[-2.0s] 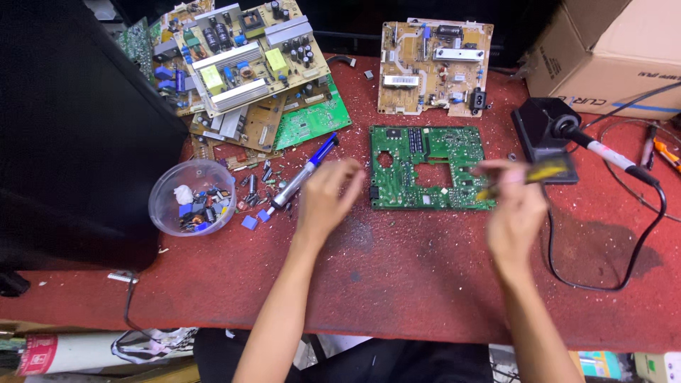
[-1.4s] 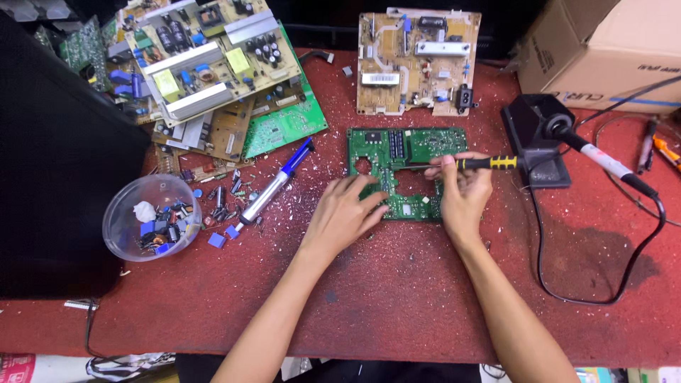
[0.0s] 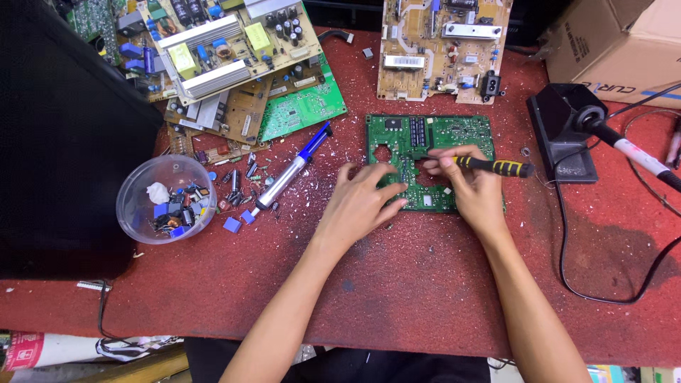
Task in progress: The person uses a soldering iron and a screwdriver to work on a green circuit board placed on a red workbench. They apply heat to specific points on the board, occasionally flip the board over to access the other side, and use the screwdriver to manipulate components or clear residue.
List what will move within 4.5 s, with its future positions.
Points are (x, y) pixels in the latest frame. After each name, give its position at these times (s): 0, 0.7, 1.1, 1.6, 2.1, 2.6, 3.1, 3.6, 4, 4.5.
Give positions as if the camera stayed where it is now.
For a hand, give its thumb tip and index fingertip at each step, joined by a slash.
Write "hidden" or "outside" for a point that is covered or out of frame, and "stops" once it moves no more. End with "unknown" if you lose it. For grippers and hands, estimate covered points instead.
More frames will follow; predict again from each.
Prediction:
black and yellow screwdriver: (477, 164) (474, 166) (463, 167) (465, 166) (485, 168) (474, 191) (426, 216) (415, 219) (471, 178) (476, 177)
right hand: (440, 156)/(441, 156) (438, 160)/(452, 161) (428, 165)/(440, 161) (430, 163)/(443, 160) (441, 165)/(456, 159) (431, 172)/(427, 169) (411, 196)/(404, 188) (403, 196)/(400, 186) (426, 164)/(425, 162) (433, 163)/(427, 164)

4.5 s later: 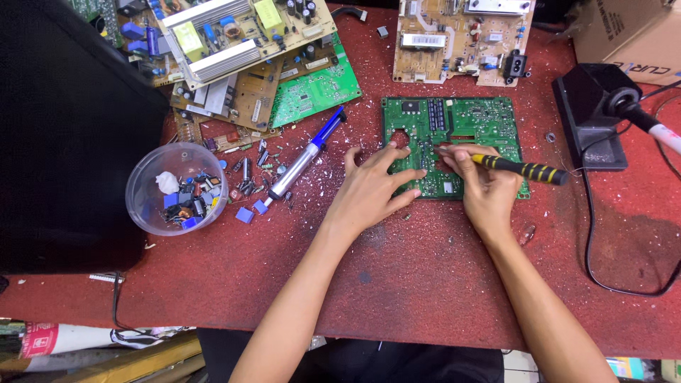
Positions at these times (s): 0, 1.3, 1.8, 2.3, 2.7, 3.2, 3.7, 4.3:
black and yellow screwdriver: (502, 165) (440, 208) (504, 141) (488, 174) (468, 195) (466, 196) (503, 153) (497, 144)
right hand: (456, 150)/(449, 151) (419, 185)/(422, 172) (459, 137)/(454, 138) (447, 156)/(443, 157) (434, 170)/(429, 169) (435, 170)/(430, 169) (459, 142)/(455, 142) (454, 138)/(451, 138)

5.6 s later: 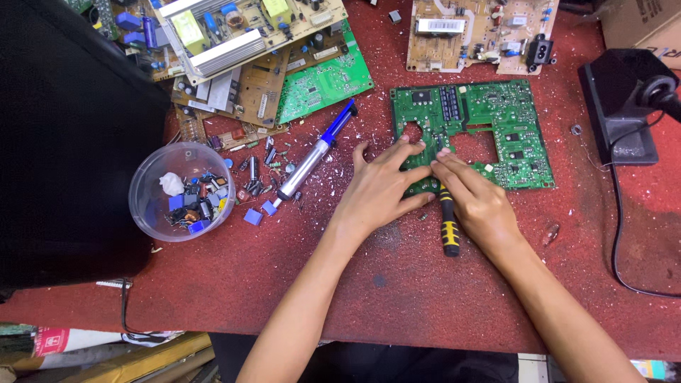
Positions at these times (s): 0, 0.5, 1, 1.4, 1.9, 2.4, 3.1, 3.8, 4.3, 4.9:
green circuit board with cutouts: (470, 136) (468, 133) (470, 131) (468, 131) (473, 136) (435, 174) (449, 160) (457, 153) stops
black and yellow screwdriver: (447, 207) (500, 162) (509, 162) (546, 169) (513, 160) (499, 139) (551, 196) (584, 206) (568, 191) (549, 206)
left hand: (433, 196)/(431, 176) (437, 198)/(439, 170) (439, 194)/(437, 169) (439, 180)/(431, 139) (436, 168)/(421, 139) (423, 169)/(414, 146) (441, 229)/(433, 185) (475, 213)/(467, 174) (482, 222)/(468, 186) (432, 219)/(438, 190)
right hand: (440, 177)/(430, 169) (454, 145)/(450, 142) (468, 143)/(466, 132) (526, 127)/(520, 122) (544, 158)/(526, 143) (522, 127)/(510, 120) (485, 182)/(481, 170) (519, 177)/(515, 180) (507, 178)/(504, 177) (492, 189)/(486, 192)

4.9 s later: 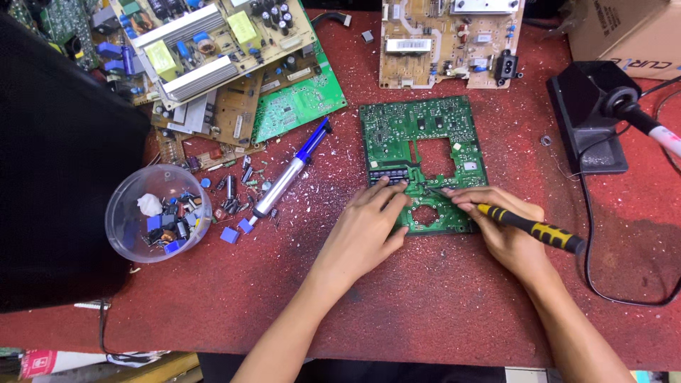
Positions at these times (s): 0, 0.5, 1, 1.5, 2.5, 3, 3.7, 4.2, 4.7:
black and yellow screwdriver: (511, 219) (485, 246) (518, 200) (474, 238) (522, 191) (519, 193) (516, 192) (519, 181) (524, 188)
right hand: (457, 203)/(451, 206) (447, 219)/(437, 215) (466, 191)/(458, 190) (446, 210)/(435, 206) (470, 184)/(465, 179) (464, 186)/(458, 184) (462, 186)/(456, 188) (464, 182)/(459, 177) (474, 183)/(470, 182)

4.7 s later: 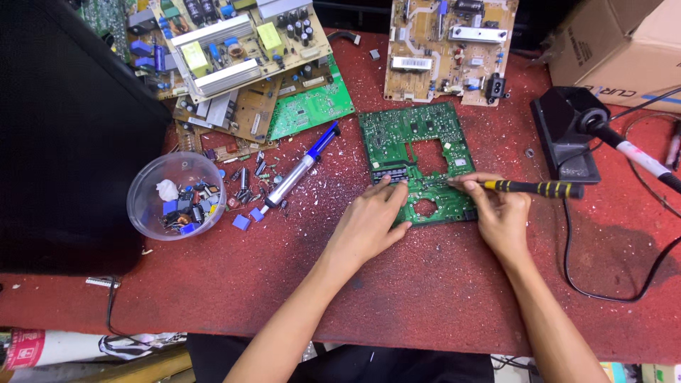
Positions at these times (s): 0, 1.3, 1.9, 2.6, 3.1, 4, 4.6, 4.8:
black and yellow screwdriver: (512, 186) (383, 167) (380, 168) (384, 171) (385, 174) (401, 183) (388, 182) (384, 177)
black and white soldering iron: (621, 145) (621, 145) (659, 142) (535, 161) (531, 154) (526, 153) (511, 153) (511, 153)
left hand: (407, 226)/(405, 193) (386, 174)/(344, 149) (375, 171)/(365, 147) (380, 175)/(368, 154) (383, 178)/(370, 158) (406, 191)/(395, 176) (387, 188)/(374, 177) (383, 183)/(369, 173)
right hand: (468, 181)/(465, 181) (570, 201)/(587, 197) outside/(675, 166) (554, 150)/(552, 153) (550, 143)/(548, 146) (544, 141)/(544, 144) (524, 141)/(523, 143) (525, 140)/(525, 143)

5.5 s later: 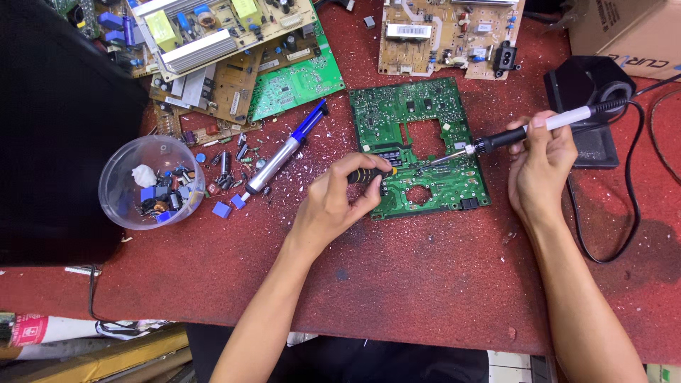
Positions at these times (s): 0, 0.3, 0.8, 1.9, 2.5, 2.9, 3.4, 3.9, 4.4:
green circuit board with cutouts: (418, 147) (418, 147) (418, 147) (418, 147) (409, 152) (392, 166) stops
black and yellow screwdriver: (378, 173) (378, 173) (372, 168) (346, 163) (333, 159) (318, 158) (325, 157) (331, 166) (347, 176)
black and white soldering iron: (521, 133) (524, 132) (521, 130) (523, 156) (478, 187) (453, 222) (503, 156) (508, 163) (505, 164)
left hand: (382, 181)/(369, 165) (383, 181)/(370, 168) (375, 176)/(359, 165) (356, 168)/(331, 153) (342, 159)/(323, 140) (332, 157)/(306, 143) (329, 158)/(305, 136) (338, 165)/(318, 137) (354, 179)/(337, 155)
right hand: (537, 118)/(539, 119) (543, 117)/(543, 119) (538, 117)/(539, 115) (521, 158)/(530, 148) (464, 197)/(459, 188) (440, 243)/(435, 231) (527, 154)/(516, 147) (534, 156)/(523, 157) (529, 155)/(521, 157)

